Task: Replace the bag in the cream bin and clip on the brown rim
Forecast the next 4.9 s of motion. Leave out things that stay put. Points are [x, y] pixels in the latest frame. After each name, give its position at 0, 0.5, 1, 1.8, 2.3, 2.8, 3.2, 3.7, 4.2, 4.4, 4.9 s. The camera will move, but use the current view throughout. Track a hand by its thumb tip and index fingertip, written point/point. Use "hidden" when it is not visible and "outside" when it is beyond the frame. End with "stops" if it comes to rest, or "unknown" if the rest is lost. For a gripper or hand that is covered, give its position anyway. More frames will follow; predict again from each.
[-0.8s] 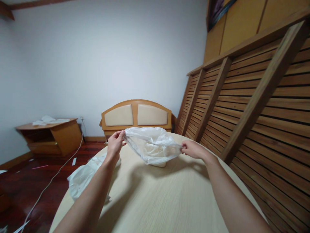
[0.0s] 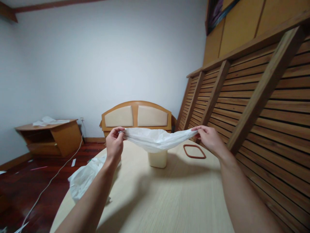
white plastic bag: [157, 139] [158, 144] [160, 145] [164, 150] [165, 147] [166, 144] [166, 148] [160, 146] [163, 145] [162, 141] [169, 129]
left hand: [125, 132]/[125, 130] [158, 146]/[159, 141] [155, 147]/[152, 133] [152, 150]/[154, 150] [153, 150]/[154, 150] [154, 150]/[153, 151] [154, 150]/[153, 151] [154, 150]/[153, 151] [153, 150]/[150, 143] [153, 152]/[150, 141] [151, 151]/[148, 149]
right hand: [196, 130]/[190, 131] [159, 156]/[158, 141] [170, 136]/[170, 132] [163, 152]/[166, 133] unknown

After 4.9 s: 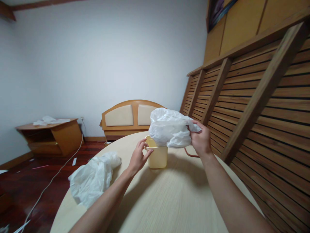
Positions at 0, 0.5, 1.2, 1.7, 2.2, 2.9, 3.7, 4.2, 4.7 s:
white plastic bag: [170, 127] [175, 138] [181, 182] [177, 187] [168, 194] [159, 169] [159, 172] [165, 177] [157, 180]
small cream plastic bin: [157, 154] [149, 150] [151, 148] stops
left hand: [151, 150]/[149, 148] [147, 147]/[144, 146] [146, 146]/[145, 142] [160, 173]/[158, 166] [149, 163]/[151, 163] [146, 165]/[141, 147] [133, 148]/[133, 146] [157, 185]/[146, 156] [147, 165]/[141, 156]
right hand: [184, 126]/[185, 122] [185, 126]/[184, 124] [186, 164]/[177, 161] [187, 174]/[168, 163] [172, 179]/[159, 168] [177, 171]/[162, 158] [179, 163]/[170, 155] [180, 193]/[169, 160] [172, 189]/[161, 165]

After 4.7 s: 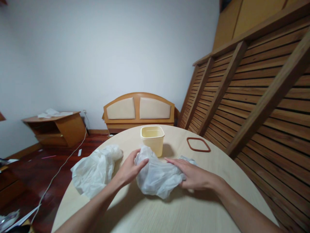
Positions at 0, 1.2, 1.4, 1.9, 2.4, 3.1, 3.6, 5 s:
white plastic bag: [159, 175] [170, 176] [170, 177] [170, 181] [167, 189] [165, 185] [167, 186] [174, 180]
left hand: [148, 160]/[143, 150] [162, 194]/[164, 165] [153, 190]/[162, 177] [165, 189]/[160, 162] [164, 208]/[162, 165] [163, 202]/[161, 166] [163, 188]/[164, 170] [161, 207]/[171, 183]
right hand: [176, 186]/[163, 160] [197, 178]/[180, 153] [193, 180]/[177, 160] [183, 202]/[168, 162] [171, 202]/[159, 162] [173, 190]/[159, 170] [178, 202]/[166, 166] [190, 164]/[192, 167]

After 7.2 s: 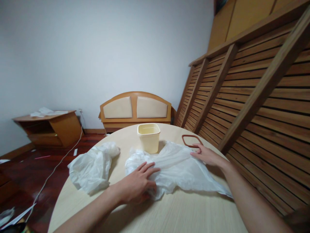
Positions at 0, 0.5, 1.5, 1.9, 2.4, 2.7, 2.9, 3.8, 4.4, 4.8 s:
white plastic bag: [172, 170] [174, 173] [176, 181] [171, 184] [159, 175] [158, 172] [159, 172] [157, 171] stops
left hand: [148, 199]/[155, 192] [150, 208]/[145, 205] [164, 197]/[163, 163] [166, 202]/[165, 159] [151, 190]/[158, 169] [154, 186]/[157, 165] [167, 188]/[163, 155] [153, 177]/[156, 172] [152, 174]/[154, 172] [148, 174]/[155, 171]
right hand: [191, 156]/[190, 147] [204, 169]/[196, 161] [185, 156]/[185, 152] [180, 202]/[164, 160] [181, 164]/[179, 166] [180, 159]/[177, 160] [183, 165]/[175, 162] [191, 161]/[185, 164] [181, 181]/[171, 157] [169, 174]/[161, 170]

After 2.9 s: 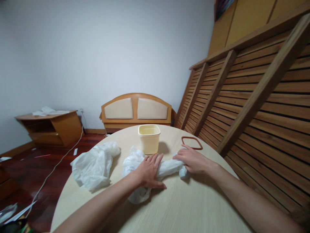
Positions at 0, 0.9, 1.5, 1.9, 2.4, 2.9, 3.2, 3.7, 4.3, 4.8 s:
white plastic bag: [159, 170] [156, 169] [156, 169] [156, 170] [132, 165] [135, 174] [136, 181] [139, 181] [139, 185] [139, 184]
left hand: [165, 186]/[163, 155] [153, 175]/[156, 171] [152, 173]/[153, 171] [148, 172]/[154, 169] [154, 181]/[156, 161] [162, 165]/[163, 161] [155, 150]/[156, 154] [149, 155]/[153, 141] [152, 172]/[157, 147] [155, 165]/[155, 158]
right hand: [182, 164]/[174, 162] [189, 161]/[183, 164] [179, 180]/[170, 156] [168, 172]/[160, 169] [173, 169]/[170, 171] [172, 166]/[172, 167] [168, 159]/[166, 155] [160, 159]/[156, 157] [158, 169]/[152, 168] [164, 163]/[161, 157]

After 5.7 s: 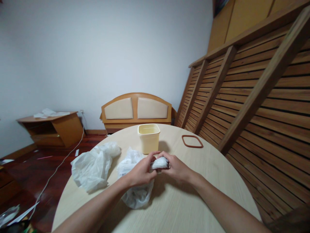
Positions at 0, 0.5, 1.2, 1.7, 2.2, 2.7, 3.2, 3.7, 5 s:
left hand: [155, 172]/[161, 154] [156, 160]/[160, 156] [152, 160]/[152, 152] [152, 159]/[151, 157] [151, 156]/[154, 158] [153, 154]/[148, 147] [154, 154]/[151, 150] [158, 167]/[161, 160] [154, 156]/[154, 157]
right hand: [160, 171]/[157, 162] [159, 168]/[157, 153] [156, 169]/[156, 156] [158, 161]/[156, 157] [160, 165]/[153, 160] [159, 165]/[151, 161] [158, 164]/[153, 165] [158, 165]/[154, 164] [156, 160]/[156, 152]

